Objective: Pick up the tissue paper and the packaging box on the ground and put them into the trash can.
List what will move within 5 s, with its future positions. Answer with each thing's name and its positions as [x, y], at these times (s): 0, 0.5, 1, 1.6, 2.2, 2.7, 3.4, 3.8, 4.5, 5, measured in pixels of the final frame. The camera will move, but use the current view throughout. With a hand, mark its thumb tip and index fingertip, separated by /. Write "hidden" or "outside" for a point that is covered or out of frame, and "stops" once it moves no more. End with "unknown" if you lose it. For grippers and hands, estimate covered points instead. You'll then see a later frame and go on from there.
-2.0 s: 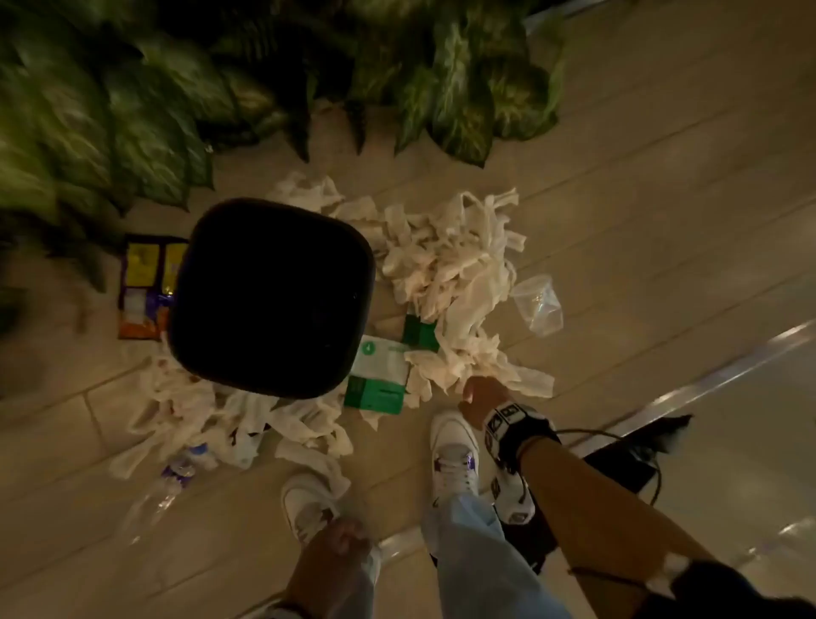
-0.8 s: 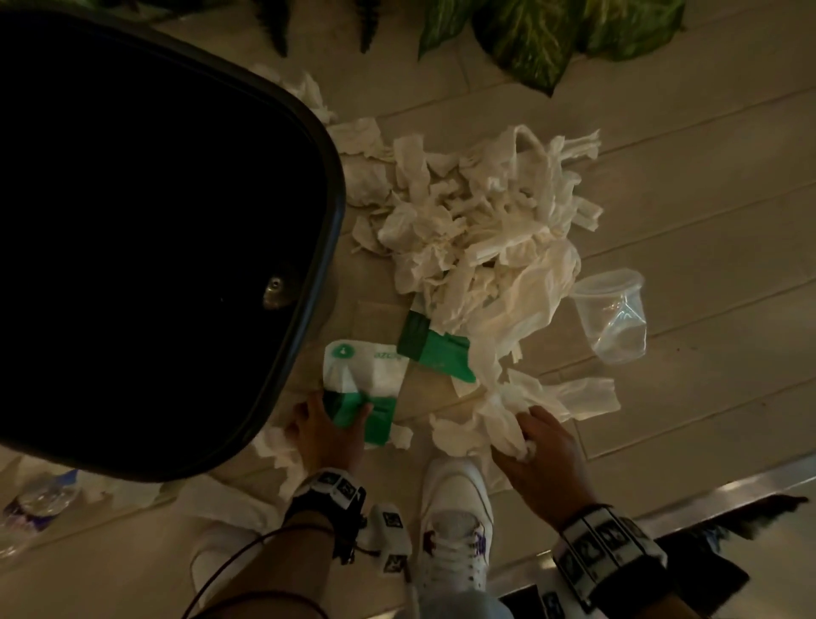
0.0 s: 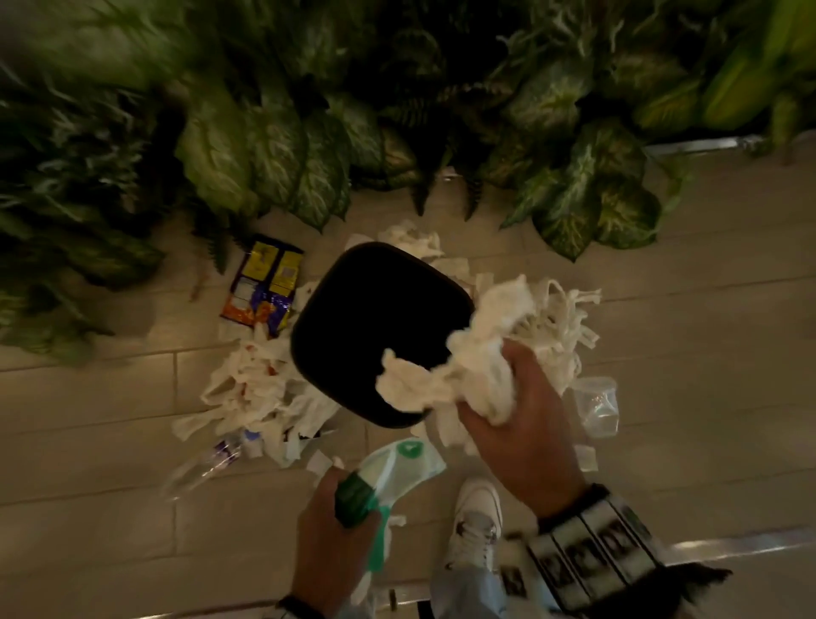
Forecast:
crumpled white tissue wad: [469, 360] [382, 338] [384, 332] [384, 332] [384, 332] [384, 332] [384, 332] [384, 332] hidden hidden
green and white packaging box: [386, 482] [306, 421] [431, 318] [422, 349] hidden hidden hidden hidden hidden hidden
bunch of white tissue strips: hidden [418, 449] [418, 449] [418, 449] [424, 433] [469, 428] [526, 366] [438, 284] hidden hidden
bunch of long white tissues: hidden hidden [552, 453] [552, 453] [540, 449] [549, 388] [573, 426] [579, 428] [368, 309] [398, 337]
left hand: [379, 516]/[361, 501] [297, 457]/[262, 443] [406, 361]/[370, 324] [417, 512]/[419, 505] [451, 452]/[423, 423] [475, 410]/[473, 413] [530, 382]/[521, 362] [461, 318]/[426, 292] [343, 479]/[339, 472] [374, 550]/[378, 539]
right hand: [455, 402]/[488, 343] [385, 359]/[401, 328] [540, 522]/[542, 506] [536, 480]/[547, 476] [547, 464]/[545, 449] [551, 392]/[557, 383] [580, 458]/[585, 450] [592, 444]/[597, 424] [360, 351]/[368, 312] [453, 370]/[454, 354]

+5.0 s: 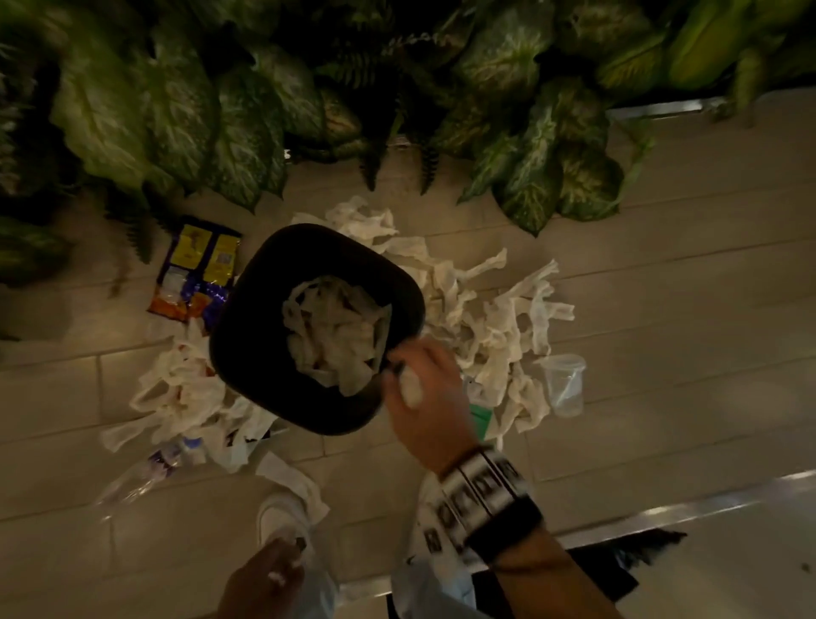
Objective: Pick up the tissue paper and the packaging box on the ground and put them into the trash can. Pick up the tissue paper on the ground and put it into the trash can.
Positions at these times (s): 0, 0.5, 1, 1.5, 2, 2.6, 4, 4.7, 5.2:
green and white packaging box: [479, 416] [479, 416] [479, 416] [468, 433] [495, 417] hidden [312, 330] stops
clear plastic cup: [562, 384] [562, 384] [562, 384] [557, 368] [567, 413] [529, 420] hidden hidden hidden
small white tissue wad: hidden hidden hidden hidden hidden hidden [425, 415] [434, 390] [465, 375]
folded white tissue bunch: hidden hidden hidden hidden hidden hidden [463, 420] [469, 446] [554, 357]
left hand: [310, 575]/[315, 561] [454, 415]/[452, 403] [496, 429]/[513, 362] [456, 406]/[462, 393] [473, 430]/[488, 403] [356, 358]/[338, 310] [425, 438]/[399, 413] [419, 415]/[416, 389] [460, 384]/[447, 376]
right hand: [387, 373]/[390, 353] [496, 407]/[531, 389] [538, 427]/[541, 422] [532, 384]/[578, 355] [537, 426]/[565, 414] [524, 458]/[533, 397] [495, 447]/[495, 434] [480, 453]/[465, 440] [544, 365]/[551, 349]

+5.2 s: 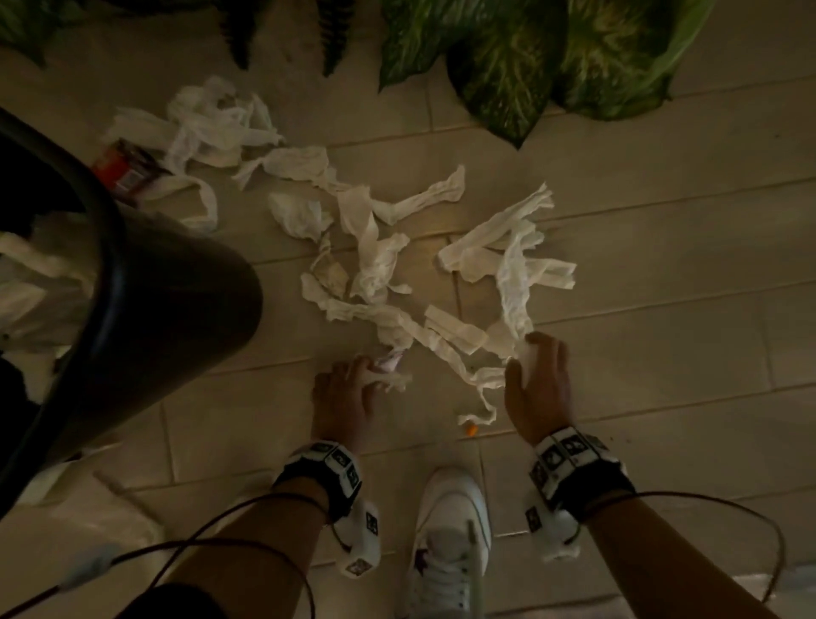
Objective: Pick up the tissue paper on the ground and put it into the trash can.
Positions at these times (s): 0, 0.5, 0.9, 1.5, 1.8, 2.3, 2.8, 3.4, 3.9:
small white tissue wad: [388, 373] [403, 326] [412, 321] [398, 340] [375, 365] [383, 381] hidden hidden hidden
folded white tissue bunch: [524, 354] [461, 319] [484, 372] [483, 370] [520, 348] [476, 351] [463, 415] outside outside
left hand: [379, 387]/[367, 370] [440, 334]/[375, 275] [407, 354]/[406, 342] [410, 352]/[385, 364] [406, 411]/[377, 368] [390, 395]/[382, 373] unknown
right hand: [512, 363]/[527, 337] [471, 361]/[479, 345] [485, 434]/[490, 394] [503, 415]/[503, 387] [517, 377]/[528, 355] [484, 374]/[495, 358] [468, 470]/[467, 442] outside [321, 159]/[317, 145]

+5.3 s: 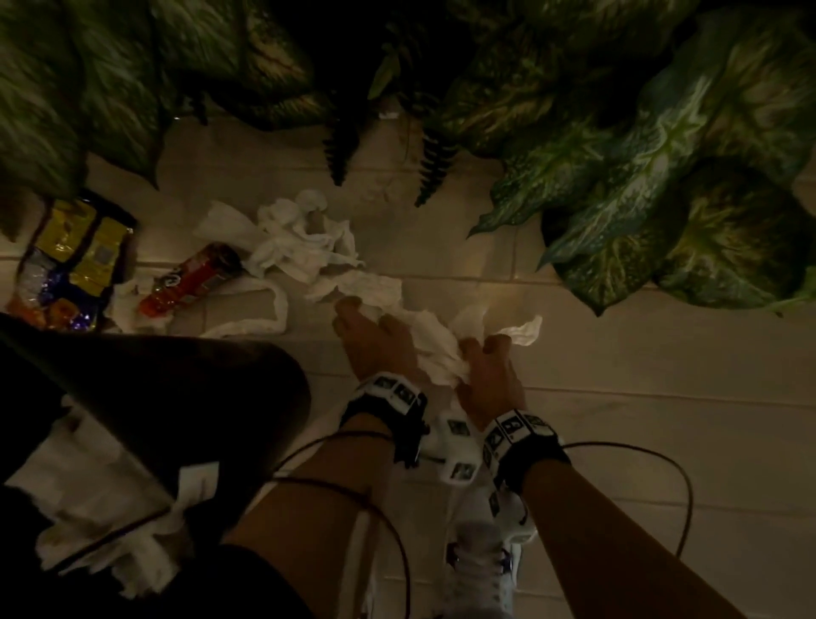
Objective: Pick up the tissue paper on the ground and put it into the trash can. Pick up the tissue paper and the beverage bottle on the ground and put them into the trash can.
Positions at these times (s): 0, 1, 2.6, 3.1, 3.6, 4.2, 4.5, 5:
twisted white tissue strips: [482, 334] [543, 375] [45, 505] [45, 505] [45, 505] [45, 505] [45, 505] hidden
tangled white tissue clump: [402, 325] [354, 302] hidden hidden hidden hidden hidden hidden
white tissue strip: hidden hidden [360, 335] [312, 279] [206, 267] [227, 260] [302, 205] outside
small red beverage bottle: [191, 279] [191, 279] [191, 279] [191, 279] [191, 279] [213, 265] [264, 213] outside
orange packet with white tissue: hidden hidden outside outside outside [26, 412] [1, 410] outside
left hand: [385, 319]/[362, 303] [386, 332]/[385, 337] unknown
right hand: [453, 386]/[462, 344] [548, 423]/[556, 413] [345, 380]/[385, 329] [312, 326]/[318, 289] [206, 295]/[209, 231] [216, 287]/[226, 237] [288, 276]/[305, 199] outside

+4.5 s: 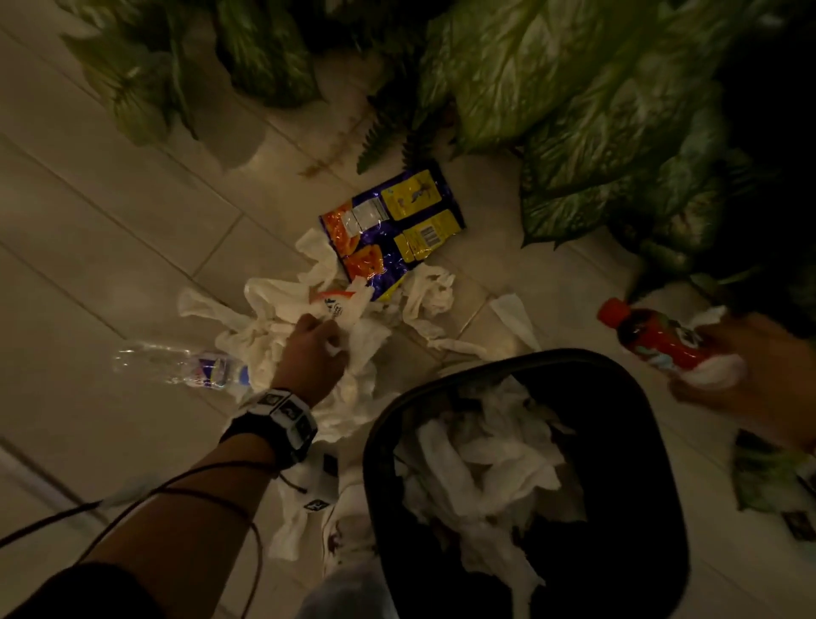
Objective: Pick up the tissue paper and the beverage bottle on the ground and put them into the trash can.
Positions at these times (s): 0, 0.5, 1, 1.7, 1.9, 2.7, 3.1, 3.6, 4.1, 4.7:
white tissue strip: [714, 368] [586, 605] hidden hidden hidden hidden hidden hidden hidden hidden
small red beverage bottle: [657, 338] [548, 500] hidden hidden hidden hidden hidden hidden hidden hidden
orange packet with white tissue: [329, 319] [331, 361] [546, 464] [476, 437] stops
clear bottle with blue cap: [185, 368] [185, 368] [185, 368] [185, 368] [185, 368] [185, 368] [197, 369] [161, 359] hidden hidden
loose white tissue bunch: hidden hidden hidden hidden [334, 408] [334, 408] [344, 417] [330, 464] [332, 438] outside
long white tissue piece: hidden hidden hidden hidden [212, 314] [212, 314] [212, 314] [212, 314] [264, 348] [330, 451]
left hand: [342, 356]/[337, 347] [238, 492]/[178, 505] [565, 608]/[559, 599] [199, 585]/[216, 566] outside [156, 489]/[167, 485] [181, 419]/[194, 362] [248, 396]/[289, 341] [225, 350]/[243, 339] [172, 545]/[218, 498]
right hand: [676, 405]/[695, 352] [516, 615]/[545, 534] [630, 601]/[642, 558] outside outside [281, 450]/[325, 403] [316, 414]/[343, 397] [316, 489]/[356, 484] [277, 456]/[325, 445] outside/[383, 604]

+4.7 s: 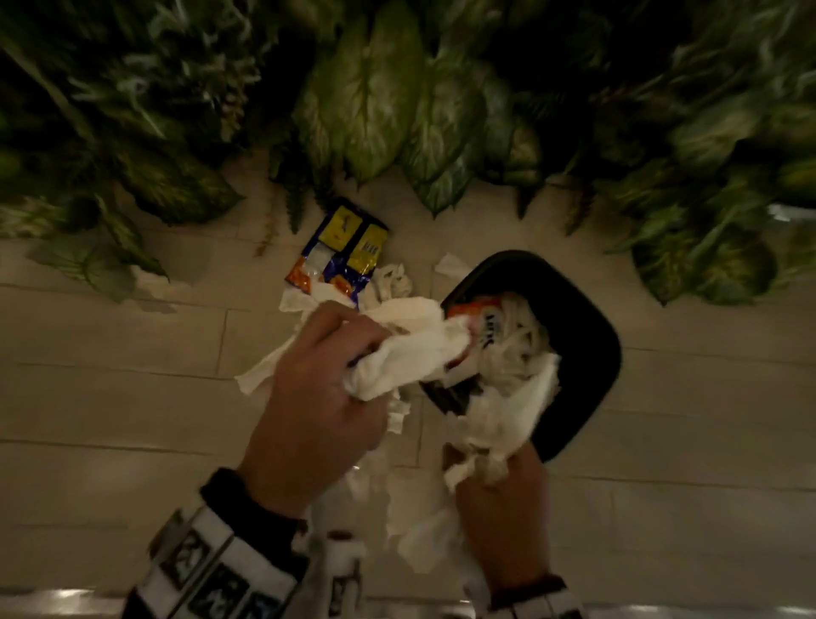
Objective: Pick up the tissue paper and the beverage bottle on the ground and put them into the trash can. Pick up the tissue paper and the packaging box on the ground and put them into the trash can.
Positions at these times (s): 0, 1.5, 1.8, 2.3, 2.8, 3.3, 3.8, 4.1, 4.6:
loose white tissue bunch: [500, 421] [493, 364] [493, 364] hidden hidden hidden hidden hidden hidden
long white tissue piece: [405, 351] [506, 316] stops
dark packaging box with tissue: [376, 373] [376, 373] [376, 373] [376, 373] [355, 365] [398, 357] [404, 362] [398, 378] [425, 400]
teal and white packaging box: [305, 428] [305, 428] [305, 428] [305, 428] [305, 428] [305, 428] [360, 392] [355, 374] [249, 388]
flat white tissue strip: hidden [277, 353] [277, 353] [291, 342] [299, 343] [326, 357] [332, 357] [354, 345] [278, 338]
left hand: [377, 382]/[386, 347] [323, 419]/[321, 406] [250, 403]/[251, 393] [284, 363]/[278, 348] [305, 372]/[287, 337] [303, 376]/[294, 370] [365, 420]/[363, 371] [358, 378]/[363, 353] [258, 389]/[267, 358]
right hand: [444, 455]/[471, 412] [417, 484]/[407, 461] [342, 427]/[355, 413] [303, 391]/[377, 393] [345, 404]/[364, 390] [389, 384]/[396, 378] [401, 393]/[410, 379] [396, 405]/[402, 392] [408, 447]/[428, 414]

